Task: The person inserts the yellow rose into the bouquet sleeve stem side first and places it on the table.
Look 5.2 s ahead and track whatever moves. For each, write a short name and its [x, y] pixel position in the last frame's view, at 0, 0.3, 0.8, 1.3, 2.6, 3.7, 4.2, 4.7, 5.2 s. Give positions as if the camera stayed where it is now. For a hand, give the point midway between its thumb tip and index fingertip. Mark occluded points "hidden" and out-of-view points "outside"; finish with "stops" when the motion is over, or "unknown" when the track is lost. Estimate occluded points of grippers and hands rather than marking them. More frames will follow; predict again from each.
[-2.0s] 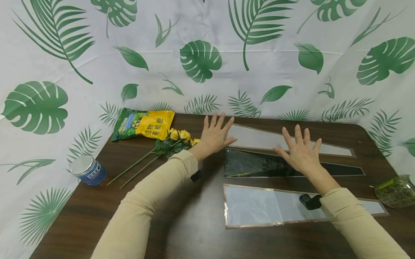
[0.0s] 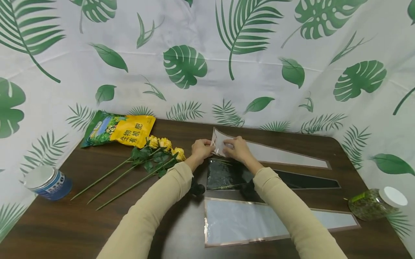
yellow rose with stem: [149, 175] [149, 175] [149, 175] [149, 175] [162, 171] [193, 107] [199, 112] [202, 119] [206, 127]
left hand: [217, 146] [221, 146] [218, 143] [211, 142] [166, 168] [194, 106] [197, 109] [201, 117] [207, 125]
right hand: [225, 144] [225, 140] [230, 140] [233, 140] [234, 139] [232, 138] [231, 138] [227, 134] [223, 132]

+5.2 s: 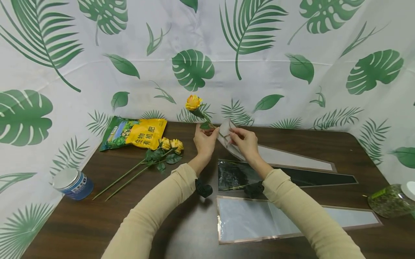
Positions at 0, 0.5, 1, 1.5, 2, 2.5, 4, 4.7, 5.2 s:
yellow rose with stem: [213, 127] [213, 127] [215, 126] [217, 129] [219, 132] [220, 134] [226, 134] [230, 138] [232, 141]
left hand: [216, 125] [210, 120] [210, 119] [212, 122] [214, 127] [213, 123] [216, 125] [221, 128] [228, 138]

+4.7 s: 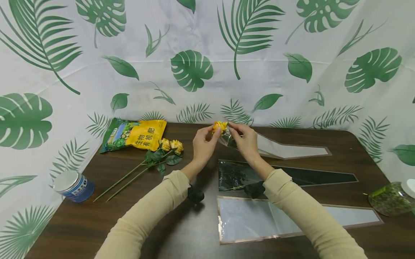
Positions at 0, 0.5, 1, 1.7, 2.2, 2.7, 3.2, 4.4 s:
pale pink clear bouquet sleeve: [271, 147] [271, 148] [272, 147] [285, 148] [284, 149] [284, 150] [284, 150] [279, 150]
yellow rose with stem: [230, 138] [231, 141] [231, 143] [250, 145] [252, 148] [254, 150] [254, 150] [259, 149]
left hand: [220, 128] [227, 138] [229, 139] [227, 138] [230, 143] [229, 142] [228, 138] [212, 171]
right hand: [231, 125] [230, 128] [228, 129] [256, 144] [257, 145] [259, 146] [260, 146] [251, 161]

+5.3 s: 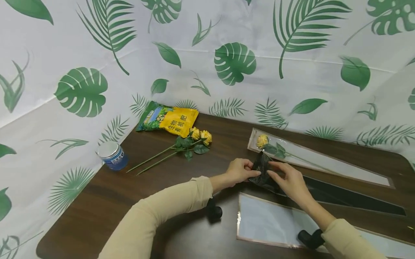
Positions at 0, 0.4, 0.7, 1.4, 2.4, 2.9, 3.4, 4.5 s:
black bouquet sleeve: [318, 191] [322, 188] [323, 186] [326, 193] [328, 190] [331, 190] [333, 189] [336, 185]
yellow rose with stem: [178, 152] [178, 152] [178, 152] [178, 152] [179, 152] [193, 155] [232, 117] [247, 140]
left hand: [260, 173] [263, 169] [266, 169] [256, 163] [175, 155] [194, 156] [235, 124] [252, 145]
right hand: [271, 169] [266, 162] [268, 163] [276, 161] [279, 159] [279, 159] [277, 158] [275, 151]

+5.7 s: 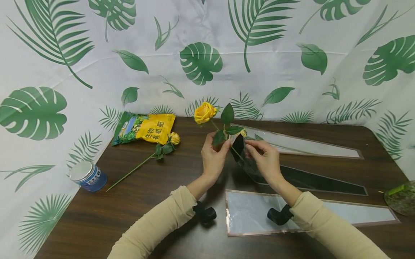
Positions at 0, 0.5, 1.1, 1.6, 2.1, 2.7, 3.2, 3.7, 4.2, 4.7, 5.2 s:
black bouquet sleeve: [297, 178] [293, 172] [293, 174] [292, 171] [292, 169] [292, 169] [290, 164] [291, 162] [291, 158] [289, 159] [292, 165]
yellow rose with stem: [227, 142] [229, 146] [230, 144] [233, 146] [235, 148] [237, 150] [239, 151] [242, 153] [245, 154] [245, 155] [249, 159]
left hand: [229, 137] [236, 145] [227, 140] [231, 143] [230, 142] [225, 140] [222, 141] [224, 144] [233, 146] [232, 147] [236, 153]
right hand: [248, 145] [245, 143] [245, 143] [244, 142] [245, 140] [244, 138] [246, 137] [247, 137] [245, 138] stops

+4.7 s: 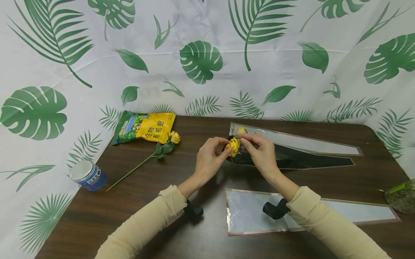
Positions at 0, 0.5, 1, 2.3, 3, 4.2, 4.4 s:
black bouquet sleeve: [289, 158] [292, 165] [294, 169] [295, 165] [286, 165] [281, 167] [282, 167]
yellow rose with stem: [245, 155] [249, 158] [249, 158] [252, 160] [264, 163] stops
left hand: [233, 146] [237, 152] [236, 152] [239, 156] [235, 159] [227, 164] [225, 166]
right hand: [242, 138] [244, 136] [247, 136] [245, 137] [275, 164] stops

